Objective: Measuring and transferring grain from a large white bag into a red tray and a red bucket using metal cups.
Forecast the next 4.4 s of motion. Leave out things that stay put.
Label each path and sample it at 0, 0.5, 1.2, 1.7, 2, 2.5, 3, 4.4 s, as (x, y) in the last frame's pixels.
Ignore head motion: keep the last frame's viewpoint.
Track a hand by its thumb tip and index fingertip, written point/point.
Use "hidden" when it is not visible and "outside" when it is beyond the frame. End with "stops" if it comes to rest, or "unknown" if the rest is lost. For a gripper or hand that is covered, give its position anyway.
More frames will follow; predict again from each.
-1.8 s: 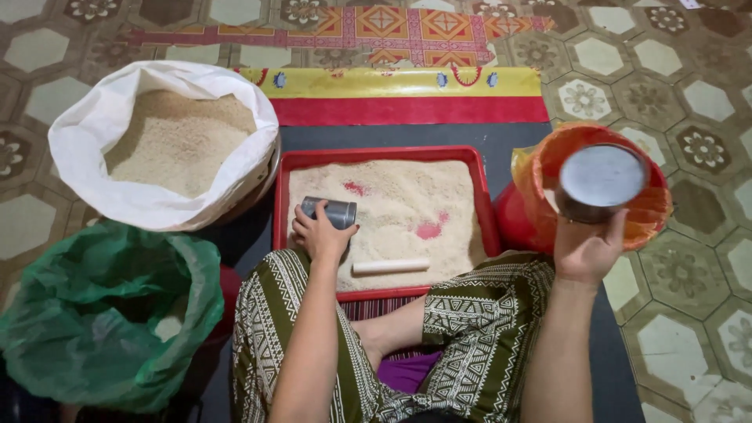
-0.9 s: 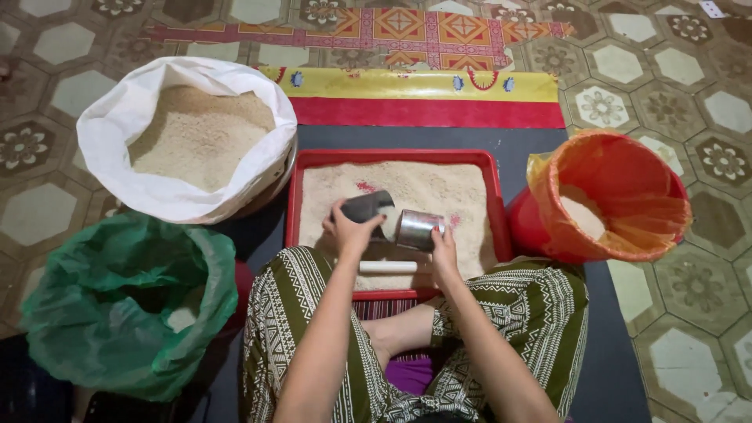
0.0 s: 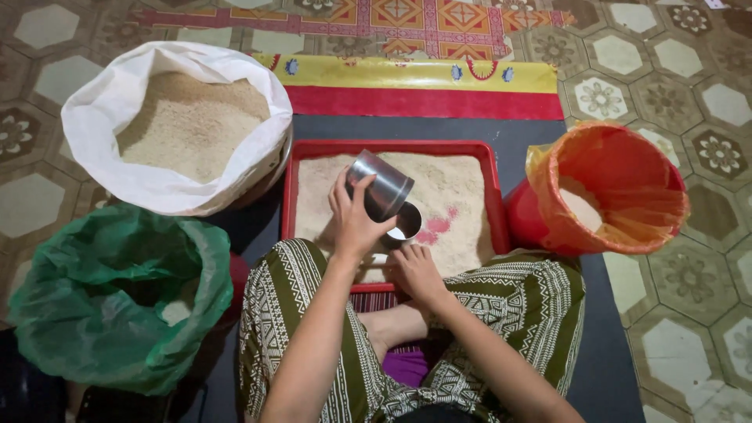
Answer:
larger dark metal cup: (381, 184) (386, 188) (339, 202) (339, 201) (339, 201) (339, 202) (341, 202) (364, 200)
smaller shiny metal cup: (402, 223) (402, 223) (402, 223) (402, 223) (405, 223) (438, 216) (587, 178) (426, 211)
white leveling tube: (385, 260) (385, 260) (408, 199) (399, 250) (400, 257) stops
left hand: (397, 220)/(375, 178) (397, 223)/(384, 183) (367, 213)/(332, 189) (368, 212)/(334, 191) (369, 213)/(334, 191) (368, 214)/(335, 192) (370, 214)/(336, 192) (390, 216)/(358, 190)
right hand: (393, 273)/(393, 258) (400, 270)/(395, 258) (415, 210)/(412, 195) (407, 259)/(402, 238) (402, 247)/(396, 234) (440, 229)/(440, 226) (620, 191)/(616, 184) (437, 210)/(436, 207)

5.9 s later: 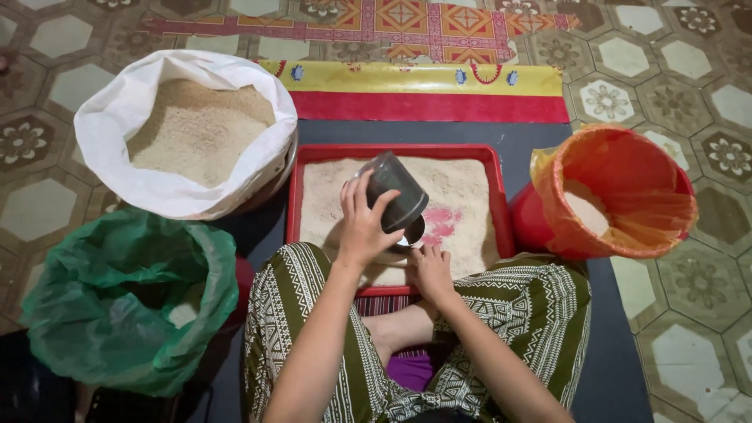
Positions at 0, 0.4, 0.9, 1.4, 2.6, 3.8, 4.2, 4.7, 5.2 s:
larger dark metal cup: (392, 192) (380, 179) (344, 206) (344, 206) (344, 207) (343, 208) (348, 195) (363, 201) (347, 187)
smaller shiny metal cup: (409, 233) (409, 233) (409, 233) (409, 233) (411, 230) (481, 175) (452, 191) (420, 210) (408, 215)
white leveling tube: (397, 261) (398, 262) (412, 208) (402, 204) (398, 250) stops
left hand: (400, 227)/(396, 191) (391, 216)/(387, 185) (371, 223)/(338, 193) (372, 220)/(340, 196) (369, 224)/(341, 198) (370, 225)/(340, 198) (376, 215)/(341, 186) (390, 218)/(354, 190) (369, 197)/(323, 179)
right hand: (410, 269)/(414, 259) (408, 274)/(409, 256) (422, 219)/(422, 206) (416, 214)/(411, 201) (410, 253)/(408, 247) (499, 188)/(498, 180) (452, 201)/(452, 206) (434, 213)/(433, 206) (409, 243)/(405, 233)

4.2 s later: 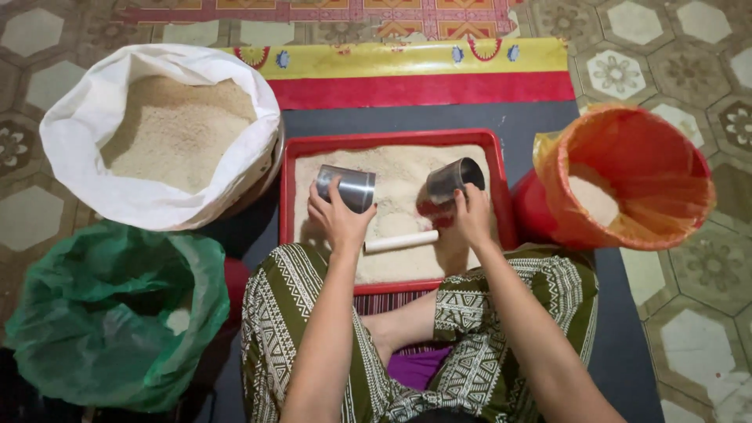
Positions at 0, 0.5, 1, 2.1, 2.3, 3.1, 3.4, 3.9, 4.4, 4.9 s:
larger dark metal cup: (347, 188) (362, 193) (344, 180) (377, 173) (353, 170) (336, 203) stops
smaller shiny metal cup: (455, 181) (422, 200) (410, 206) (396, 216) (396, 216) (396, 216) (396, 216) (434, 196) (645, 162) (443, 191)
white leveling tube: (401, 241) (401, 241) (401, 241) (395, 253) (398, 243) (388, 241) (387, 266) stops
left hand: (376, 207)/(339, 179) (391, 210)/(353, 182) (368, 189)/(320, 172) (390, 213)/(382, 178) (376, 203)/(353, 167) (352, 193)/(327, 188) stops
right hand: (455, 190)/(455, 195) (437, 202)/(435, 194) (412, 233)/(407, 224) (412, 257)/(409, 243) (413, 248)/(409, 230) (413, 238)/(407, 223) (402, 256)/(399, 241) (437, 207)/(434, 204) (665, 192)/(650, 166) (445, 205)/(444, 206)

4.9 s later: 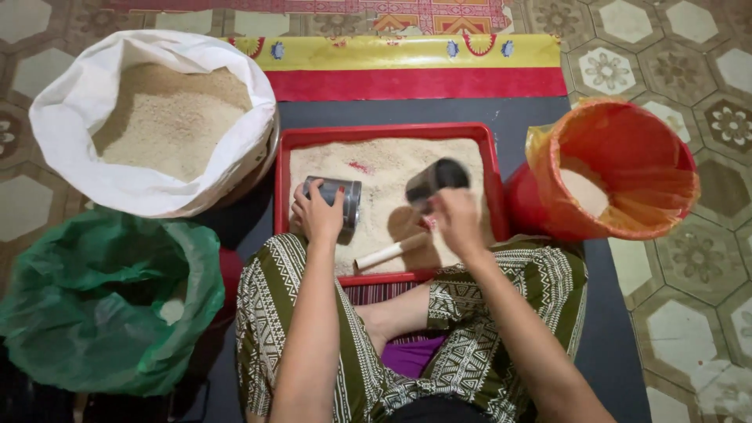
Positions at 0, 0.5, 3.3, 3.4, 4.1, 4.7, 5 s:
smaller shiny metal cup: (437, 187) (423, 210) (423, 210) (423, 210) (421, 202) (423, 163) (405, 184)
left hand: (343, 189)/(323, 182) (374, 218)/(401, 201) (307, 180)/(293, 176) (340, 185)/(316, 176) (364, 208)/(322, 177) (361, 207)/(324, 178) (370, 209)/(331, 180)
right hand: (438, 200)/(438, 202) (374, 258)/(358, 227) (491, 194)/(491, 179) (446, 219)/(448, 205) (415, 229)/(412, 222) (420, 180)/(425, 186) (409, 193)/(420, 201)

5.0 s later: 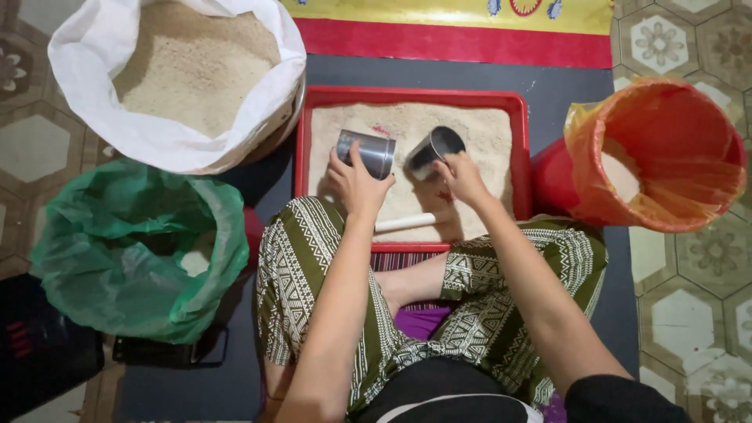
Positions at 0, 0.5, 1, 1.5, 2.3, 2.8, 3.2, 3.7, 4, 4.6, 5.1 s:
larger dark metal cup: (365, 154) (380, 159) (365, 148) (407, 143) (353, 134) (350, 158) stops
smaller shiny metal cup: (435, 153) (439, 168) (424, 176) (423, 177) (423, 177) (423, 177) (423, 177) (423, 177) (441, 168) (692, 144) (477, 123)
white leveling tube: (403, 222) (403, 222) (403, 222) (403, 222) (425, 184) (421, 156) (417, 225) stops
left hand: (394, 176)/(356, 142) (399, 172)/(358, 142) (389, 165)/(341, 136) (415, 185)/(403, 140) (383, 162)/(344, 124) (379, 173)/(344, 146) (380, 174)/(347, 148) (381, 174)/(348, 149) (383, 175)/(349, 149) (380, 178)/(348, 148) (380, 171)/(346, 147)
right hand: (435, 162)/(444, 172) (454, 167)/(448, 167) (424, 197)/(421, 194) (412, 228)/(409, 210) (436, 194)/(433, 176) (431, 165)/(429, 153) (429, 224)/(429, 214) (424, 205)/(421, 188) (443, 176)/(440, 176) (688, 181)/(677, 159) (496, 133)/(493, 126)

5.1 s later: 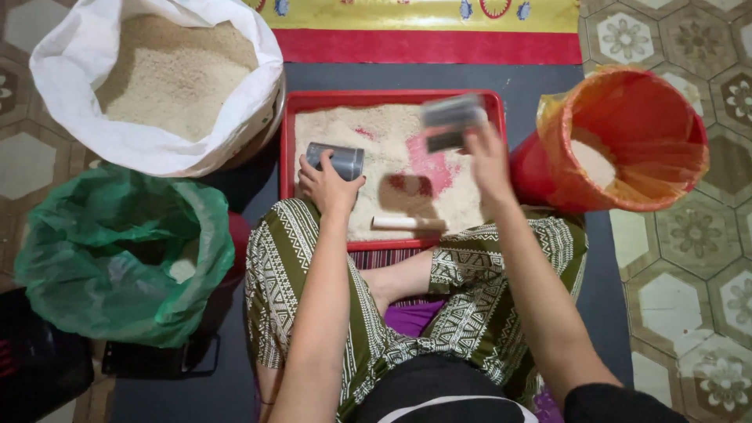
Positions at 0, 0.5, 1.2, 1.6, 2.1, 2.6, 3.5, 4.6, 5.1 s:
larger dark metal cup: (335, 161) (336, 162) (338, 164) (365, 162) (364, 148) (379, 139) (368, 132) (344, 166) (342, 164)
smaller shiny metal cup: (454, 123) (404, 154) (446, 166) (422, 179) (432, 169) (403, 173) (403, 173) (403, 173) (416, 161)
white leveling tube: (408, 223) (408, 223) (408, 223) (408, 223) (408, 223) (408, 223) (399, 216) (406, 203) (410, 202)
left hand: (365, 176)/(331, 153) (365, 178)/(331, 154) (368, 178)/(333, 154) (392, 182)/(359, 152) (373, 157)/(333, 146) (395, 175)/(370, 136) (387, 168)/(366, 134) (370, 183)/(336, 155) (370, 183)/(335, 152)
right hand: (473, 133)/(471, 126) (407, 170)/(410, 169) (447, 173)/(446, 180) (434, 181)/(434, 175) (425, 187)/(424, 186) (401, 222)/(404, 211) (405, 227)/(402, 213) (413, 213)/(405, 195) (419, 181)/(417, 181)

